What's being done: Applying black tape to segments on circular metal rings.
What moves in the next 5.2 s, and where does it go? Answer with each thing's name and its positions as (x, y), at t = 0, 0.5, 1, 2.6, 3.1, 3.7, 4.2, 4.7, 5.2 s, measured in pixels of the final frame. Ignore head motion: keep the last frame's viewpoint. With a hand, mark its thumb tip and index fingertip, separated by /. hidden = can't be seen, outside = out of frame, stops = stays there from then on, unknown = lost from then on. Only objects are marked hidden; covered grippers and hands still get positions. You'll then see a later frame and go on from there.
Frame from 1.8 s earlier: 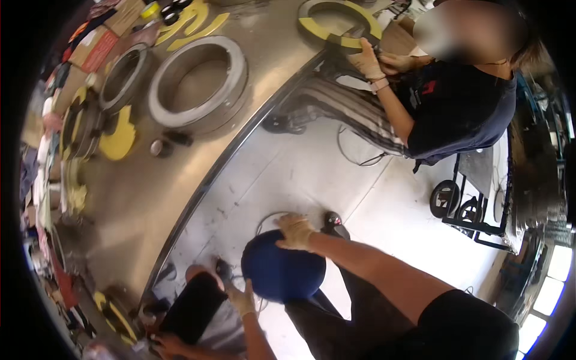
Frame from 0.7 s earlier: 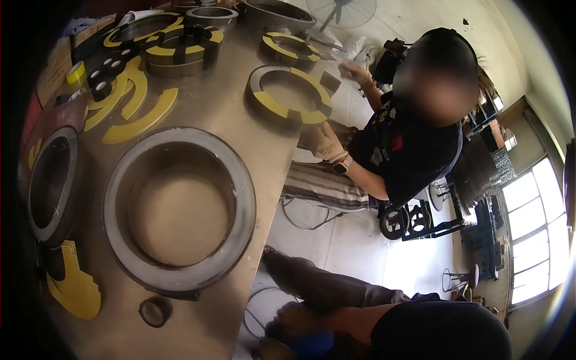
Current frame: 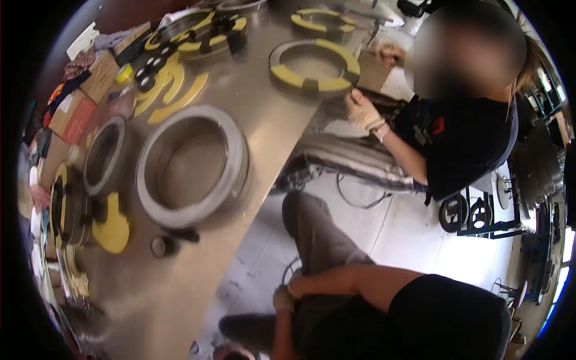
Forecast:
large metal ring: (192, 166) (192, 166) (192, 166) (197, 199) (174, 303) (166, 295) stops
left hand: (289, 289)/(285, 289) outside (193, 303)/(157, 291) (174, 233)/(164, 237) (173, 330)/(160, 329) outside outside outside outside
right hand: (289, 292)/(288, 287) (294, 309)/(291, 300) (301, 336)/(283, 326) (216, 151)/(229, 115) (179, 268)/(180, 240) (122, 244)/(117, 227) (122, 223)/(118, 216) (112, 209)/(108, 200) (103, 237)/(90, 231)

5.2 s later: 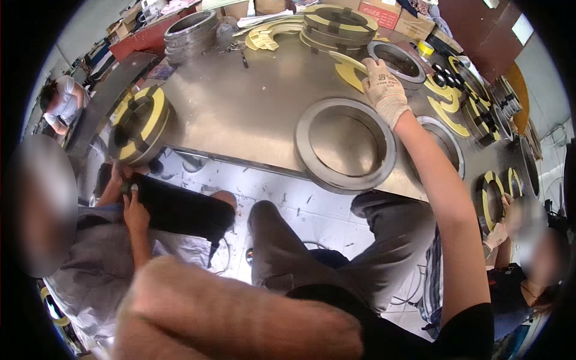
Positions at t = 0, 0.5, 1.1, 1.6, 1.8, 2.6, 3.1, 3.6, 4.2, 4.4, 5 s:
yellow arc segment: (349, 61) (370, 92) (363, 102) (349, 104) (356, 101) (358, 103) (268, 100) (286, 145) (302, 153) stops
yellow arc segment: (349, 61) (369, 90) (362, 100) (348, 104) (354, 102) (357, 103) (352, 101) (359, 86) (400, 170) (392, 168) (382, 171)
yellow arc segment: (349, 61) (371, 93) (363, 102) (349, 104) (356, 101) (357, 103) (351, 100) stops
left hand: (124, 192)/(120, 184) (137, 217)/(133, 213) (141, 202)/(143, 202) (152, 157)/(156, 158) (192, 119)/(185, 107) (324, 110)/(315, 97) (276, 108)/(260, 89) (299, 142)/(273, 129) (287, 144)/(279, 131) (310, 180)/(325, 155) (314, 186)/(328, 166)
right hand: (367, 79)/(365, 63) (386, 110)/(383, 88) (367, 103)/(362, 85) (351, 109)/(342, 97) (350, 104)/(346, 94) (361, 112)/(366, 98) (349, 97)/(356, 75) (360, 100)/(369, 88) (402, 177)/(399, 174) (395, 170)/(388, 181) (388, 170)/(380, 190)

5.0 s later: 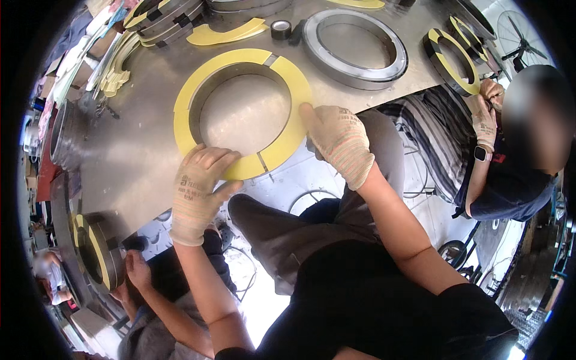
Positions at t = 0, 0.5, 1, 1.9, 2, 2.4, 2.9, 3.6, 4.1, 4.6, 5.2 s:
yellow arc segment: (202, 163) (205, 167) (284, 168) (279, 163) stops
yellow arc segment: (302, 110) (302, 113) (277, 64) stops
yellow arc segment: (212, 66) (210, 67) (185, 123) stops
black tape roll: (281, 30) (281, 30) (281, 30) (261, 45) (270, 91) (308, 193) (315, 230) (297, 235) (279, 202) (279, 187) (285, 190)
left hand: (240, 186)/(237, 157) (216, 188)/(220, 155) (294, 182)/(274, 157) (263, 190)/(254, 155) (274, 194)/(245, 149) (325, 243)/(275, 173) (312, 248)/(295, 219) (294, 230)/(277, 229) (268, 169)/(257, 167) (263, 160)/(252, 158) (258, 194)/(245, 165)
right hand: (306, 106)/(315, 129) (248, 195)/(241, 156) (310, 157)/(289, 143) (272, 64)/(266, 38) (289, 115)/(281, 83) (329, 228)/(316, 197) (326, 243)/(320, 233) (300, 260)/(295, 235) (283, 223)/(283, 209) (305, 194)/(295, 155) (293, 173)/(280, 145)

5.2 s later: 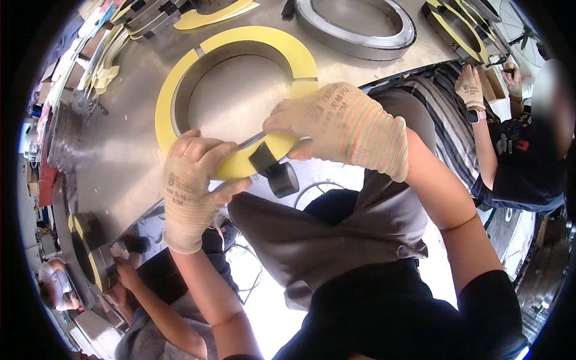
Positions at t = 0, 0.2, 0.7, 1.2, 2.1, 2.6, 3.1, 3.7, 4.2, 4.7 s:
large metal ring: (238, 103) (247, 114) (245, 115) (248, 116) (247, 116) (250, 115) (250, 117) (250, 119) (249, 135) (247, 134)
yellow arc segment: (272, 149) (280, 167) (288, 156) (291, 162) (294, 158) (295, 153) (294, 153) (293, 160) (295, 184) (292, 174)
yellow arc segment: (275, 37) (275, 43) (271, 40) (276, 43) (273, 41) (270, 45) (273, 47) (293, 51) (268, 58) (264, 58)
yellow arc segment: (163, 108) (169, 122) (167, 126) (169, 126) (167, 124) (168, 123) (167, 123) (163, 131) (160, 151) (165, 150)
black tape roll: (283, 180) (307, 185) (305, 180) (311, 183) (307, 191) (279, 155) (278, 154) (280, 153) (272, 164) (274, 157)
left hand: (250, 186)/(233, 151) (272, 199)/(249, 160) (273, 157)/(258, 152) (280, 193)/(270, 157) (278, 184)/(282, 157) (288, 185)/(268, 156) (290, 184)/(259, 158) (226, 177)/(236, 165) (231, 204)/(239, 183) (285, 204)/(256, 179)
right hand: (293, 158)/(275, 125) (314, 154)/(299, 133) (315, 153)/(298, 132) (317, 156)/(307, 134) (305, 212)/(303, 196) (291, 182)/(280, 157) (290, 182)/(277, 153) (291, 180)/(279, 156) (288, 180)/(279, 157) (286, 181)/(274, 162)

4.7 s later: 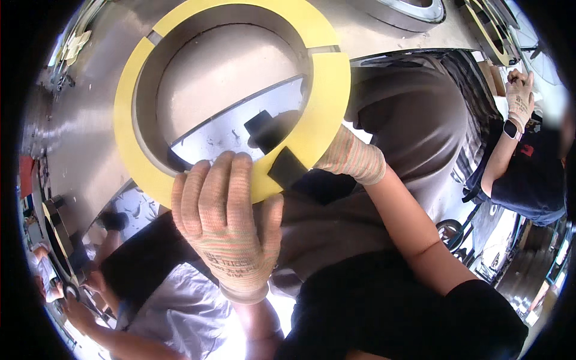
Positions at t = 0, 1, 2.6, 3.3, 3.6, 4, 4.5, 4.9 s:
large metal ring: (231, 99) (238, 89) (237, 91) (226, 90) (216, 99) (213, 100) (207, 101) (222, 106)
yellow arc segment: (295, 160) (300, 161) (294, 164) (293, 160) (291, 159) (268, 165) (275, 160) (290, 167)
yellow arc segment: (265, 3) outside outside outside outside outside outside (248, 5)
yellow arc segment: (123, 126) (127, 111) (125, 114) (121, 124) (115, 133) (113, 141) (109, 139) (124, 144)
black tape roll: (265, 130) (264, 136) (259, 128) (264, 129) (257, 125) (248, 143) (258, 136) (265, 131)
left hand: (280, 196)/(243, 163) (286, 165)/(261, 154) (281, 204)/(240, 158) (239, 188)/(234, 138) (240, 188)/(242, 134) (233, 178)/(241, 132) (226, 184)/(231, 137) (241, 191)/(247, 152)
right hand: (279, 160)/(264, 134) (282, 163)/(265, 141) (280, 141)/(266, 110) (284, 143)/(266, 116) (359, 177)/(331, 184) (232, 112)/(225, 130) (282, 169)/(274, 149) (335, 158)/(312, 144)

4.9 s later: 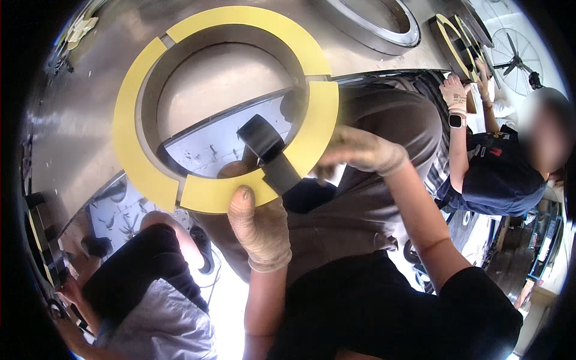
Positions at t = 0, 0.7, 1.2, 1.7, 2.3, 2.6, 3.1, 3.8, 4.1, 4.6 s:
large metal ring: (225, 109) (223, 105) (220, 110) (206, 95) (213, 93) (207, 86) (197, 79) (203, 91) stops
yellow arc segment: (284, 173) (272, 164) (277, 172) (248, 148) (256, 161) (250, 159) (264, 142) (248, 154) stops
yellow arc segment: (263, 18) (261, 17) (257, 21) (254, 8) (257, 6) (250, 4) (250, 1) (256, 11) stops
yellow arc segment: (124, 130) (123, 119) (123, 130) (109, 110) (111, 103) (112, 98) (102, 99) (110, 102) stops
black tape roll: (261, 138) (292, 191) (253, 139) (275, 205) hidden hidden hidden hidden (246, 168) (249, 175)
black utility knife: hidden hidden hidden hidden hidden hidden outside outside (268, 27) (278, 189)
left hand: (237, 193)/(240, 158) (227, 182)/(230, 147) (231, 194)/(234, 161) (200, 173)/(213, 126) (219, 235)/(201, 207) (263, 180)/(221, 147) (286, 159)/(247, 120) (271, 165)/(241, 144) (266, 155)/(240, 138) (266, 157)/(246, 149)
right hand: (326, 165)/(301, 154) (289, 199)/(293, 203) (336, 152)/(311, 163) (293, 202)/(274, 219) (330, 157)/(314, 123) (301, 129)/(266, 104) (273, 7)/outside outside outside (289, 192)/(292, 220)

